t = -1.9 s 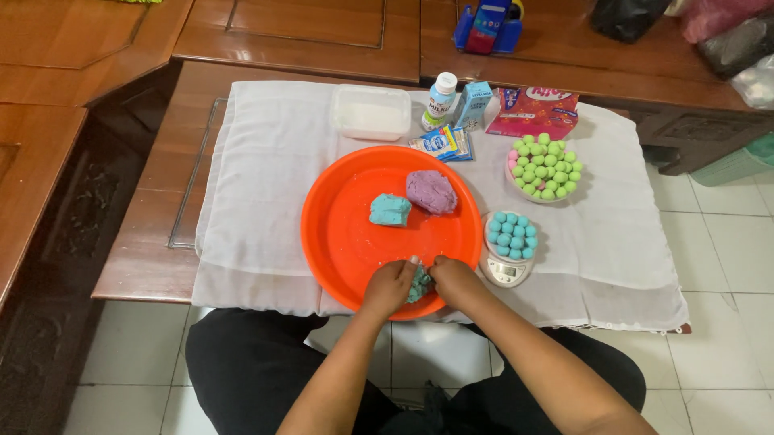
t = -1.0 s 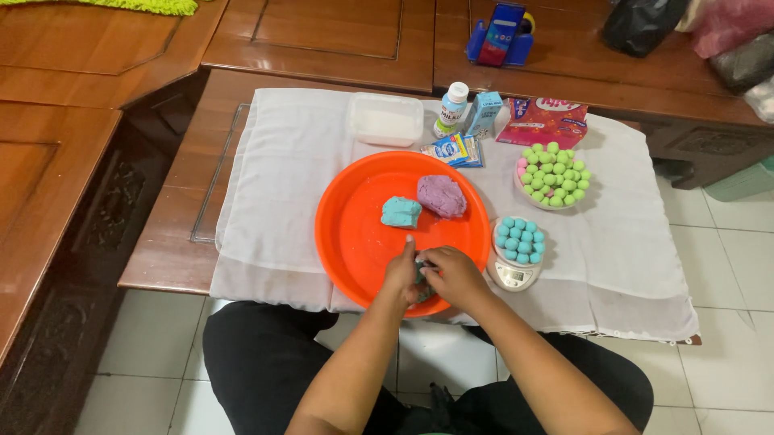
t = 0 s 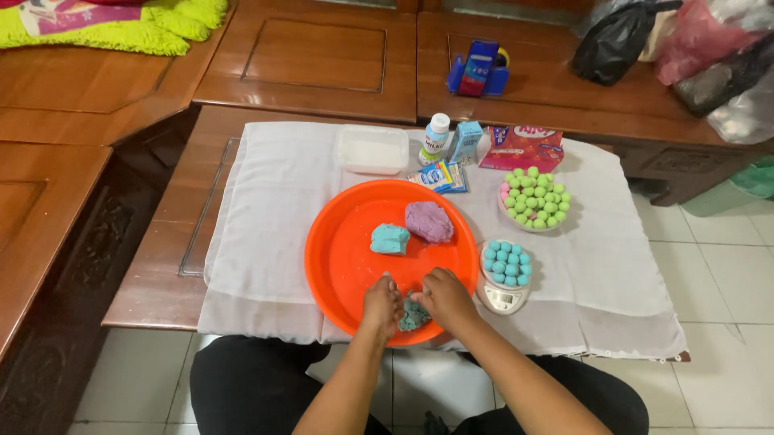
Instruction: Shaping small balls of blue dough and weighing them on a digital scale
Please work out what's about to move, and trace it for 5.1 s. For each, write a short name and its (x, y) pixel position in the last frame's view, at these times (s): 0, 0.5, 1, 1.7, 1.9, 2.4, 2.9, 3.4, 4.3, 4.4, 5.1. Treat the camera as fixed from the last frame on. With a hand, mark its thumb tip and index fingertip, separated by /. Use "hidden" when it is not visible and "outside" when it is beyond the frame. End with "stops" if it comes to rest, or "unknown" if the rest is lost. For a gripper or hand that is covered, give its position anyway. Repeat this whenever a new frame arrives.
small blue dough ball: (393, 294) (395, 289) (398, 285) (395, 285) (400, 288) (405, 292) (407, 295) (397, 287) (401, 298) (398, 292) (411, 292)
left hand: (384, 273)/(391, 288) (388, 262)/(390, 287) (392, 263)/(404, 275) (386, 268)/(391, 288) (395, 275)/(405, 269) (402, 272)/(413, 285) (409, 276)/(415, 288) (389, 267)/(408, 275) (401, 266)/(412, 274) (391, 266)/(407, 273) (403, 272)/(417, 296)
right hand: (414, 297)/(428, 295) (421, 293)/(423, 287) (422, 281)/(427, 284) (420, 284)/(428, 287) (422, 285)/(427, 286) (425, 286)/(427, 285) (427, 287)/(428, 283) (421, 287)/(427, 287) (431, 288)/(428, 286) (428, 288)/(426, 287) (416, 305)/(412, 284)

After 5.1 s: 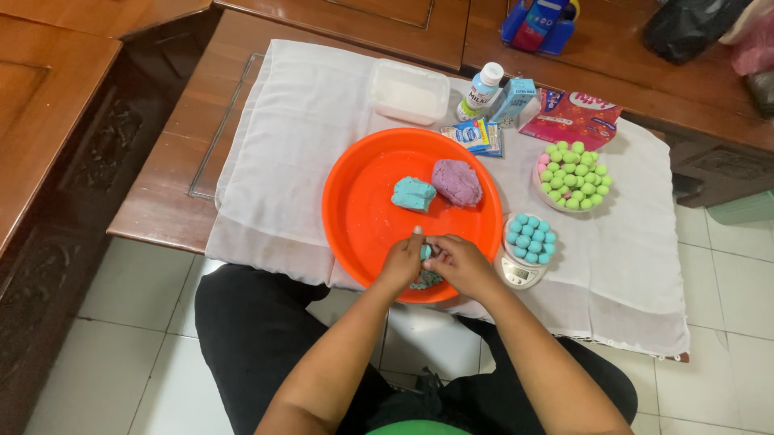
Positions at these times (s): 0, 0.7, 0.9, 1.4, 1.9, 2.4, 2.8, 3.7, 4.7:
small blue dough ball: (426, 251) hidden hidden hidden (358, 234) (352, 234) (404, 248) (415, 252) (416, 244)
left hand: (420, 229)/(429, 256) (399, 231)/(407, 258) (399, 230)/(410, 258) (367, 214)/(380, 222) (348, 211)/(365, 225) (342, 210)/(361, 227) (411, 235)/(415, 217) (419, 231)/(426, 246) (413, 219)/(423, 245)
right hand: (430, 265)/(428, 243) (442, 259)/(439, 261) (434, 275)/(443, 273) (418, 260)/(408, 252) (413, 273)/(399, 268) (396, 274)/(395, 273) (437, 258)/(439, 256) (432, 246)/(433, 255) (435, 248)/(434, 240)

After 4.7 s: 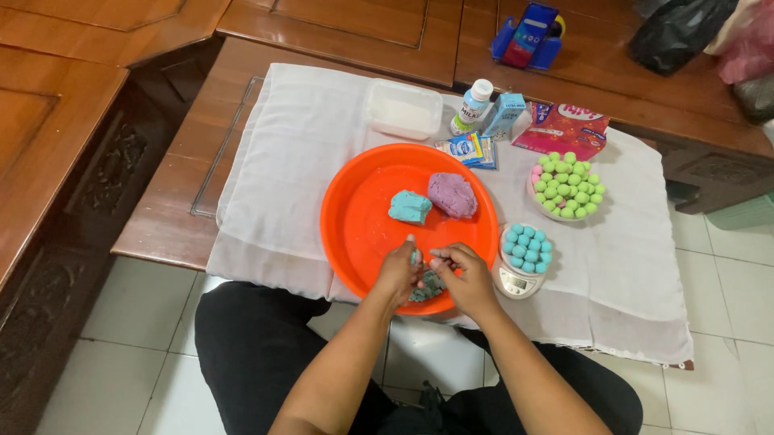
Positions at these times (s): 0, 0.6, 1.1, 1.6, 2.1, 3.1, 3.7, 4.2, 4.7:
small blue dough ball: (415, 259) hidden hidden hidden (361, 241) hidden (431, 261) hidden hidden
left hand: (411, 234)/(421, 259) (419, 240)/(434, 261) (396, 241)/(405, 266) (414, 254)/(417, 244) (350, 222)/(366, 229) (422, 234)/(435, 243) (424, 237)/(430, 264) (432, 249)/(436, 273) (413, 256)/(424, 248)
right hand: (432, 262)/(432, 255) (428, 267)/(426, 261) (428, 274)/(429, 275) (433, 269)/(442, 275) (394, 257)/(377, 247) (447, 262)/(453, 270) (435, 269)/(437, 259) (436, 271)/(436, 266) (443, 282)/(444, 273)

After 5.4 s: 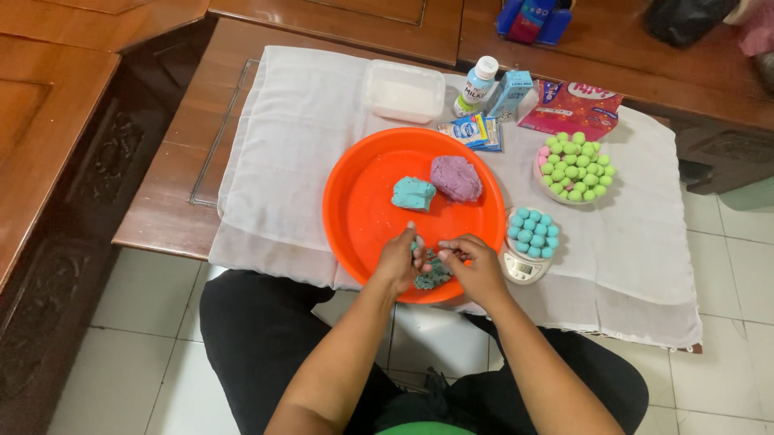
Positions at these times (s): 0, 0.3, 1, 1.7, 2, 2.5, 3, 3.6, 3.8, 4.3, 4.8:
small blue dough ball: (415, 247) (429, 247) (431, 236) (429, 228) (427, 230) (426, 236) (431, 234) (426, 236) (427, 232) stops
left hand: (410, 223)/(421, 243) (420, 223)/(435, 239) (427, 230)/(431, 241) (421, 218)/(431, 236) (417, 218)/(427, 236) (423, 227)/(427, 240) (425, 226)/(429, 236) (418, 220)/(427, 235) (420, 228)/(432, 241) (418, 217)/(434, 230) (427, 224)/(432, 233)
right hand: (440, 256)/(440, 245) (429, 258)/(431, 239) (427, 243)/(428, 231) (430, 235)/(429, 222) (429, 233)/(428, 221) (425, 241)/(427, 232) (432, 237)/(430, 230) (429, 236)/(430, 222) (428, 238)/(428, 224) (438, 233)/(442, 213) (433, 235)/(432, 223)

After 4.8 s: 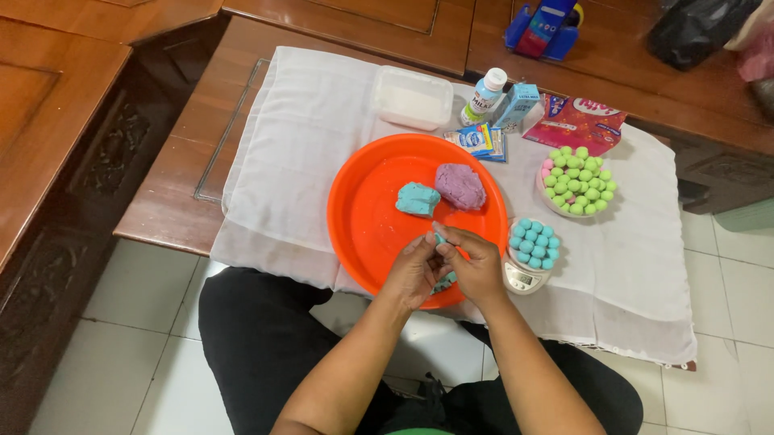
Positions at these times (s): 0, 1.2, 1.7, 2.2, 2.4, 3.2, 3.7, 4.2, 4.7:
small blue dough ball: (439, 239) (498, 247) (556, 253) stops
small blue dough lump: hidden hidden (461, 274) (461, 274) (460, 274) (437, 264) (421, 256) (418, 259) (417, 251)
left hand: (434, 232)/(438, 241) (449, 242)/(459, 242) (425, 241)/(431, 242) (419, 238)/(417, 250) (429, 241)/(427, 258) (423, 244)/(422, 261) (411, 227)/(420, 243) (412, 234)/(422, 249) (410, 233)/(424, 249)
right hand: (440, 244)/(440, 232) (498, 253)/(503, 239) (552, 264)/(564, 239) (567, 257)/(574, 242) (466, 279)/(465, 257) (449, 282)/(445, 274) (428, 263)/(422, 245) (445, 238)/(443, 249) (441, 241)/(443, 256)

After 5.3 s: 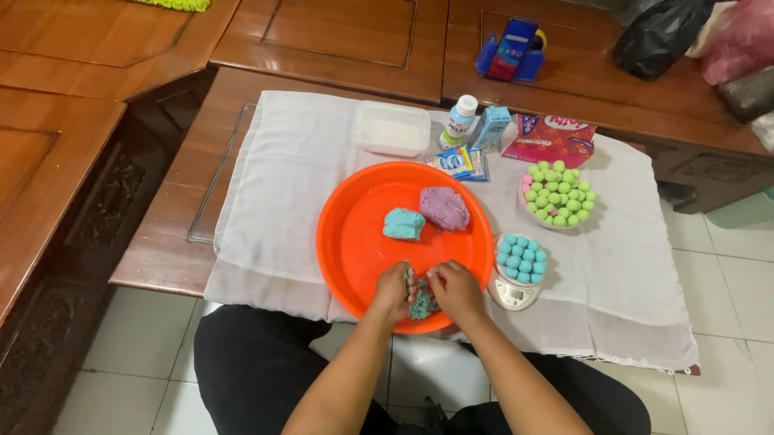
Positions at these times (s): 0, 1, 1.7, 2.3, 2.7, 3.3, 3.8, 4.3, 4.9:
small blue dough lump: (408, 279) hidden (402, 282) (411, 283) (406, 278) (425, 278) hidden hidden hidden
left hand: (406, 261)/(410, 273) (392, 251)/(402, 278) (398, 261)/(412, 266) (410, 259)/(418, 269) (388, 248)/(418, 272) (421, 263)/(429, 285) (415, 282)/(417, 295) (415, 280)/(418, 272) (405, 272)/(414, 286)
right hand: (433, 277)/(431, 275) (431, 278)/(431, 278) (432, 273)/(433, 273) (431, 274)/(436, 282) (429, 276)/(428, 267) (427, 283)/(427, 279) (447, 257)/(439, 242) (448, 272)/(430, 248) (456, 282)/(438, 261)

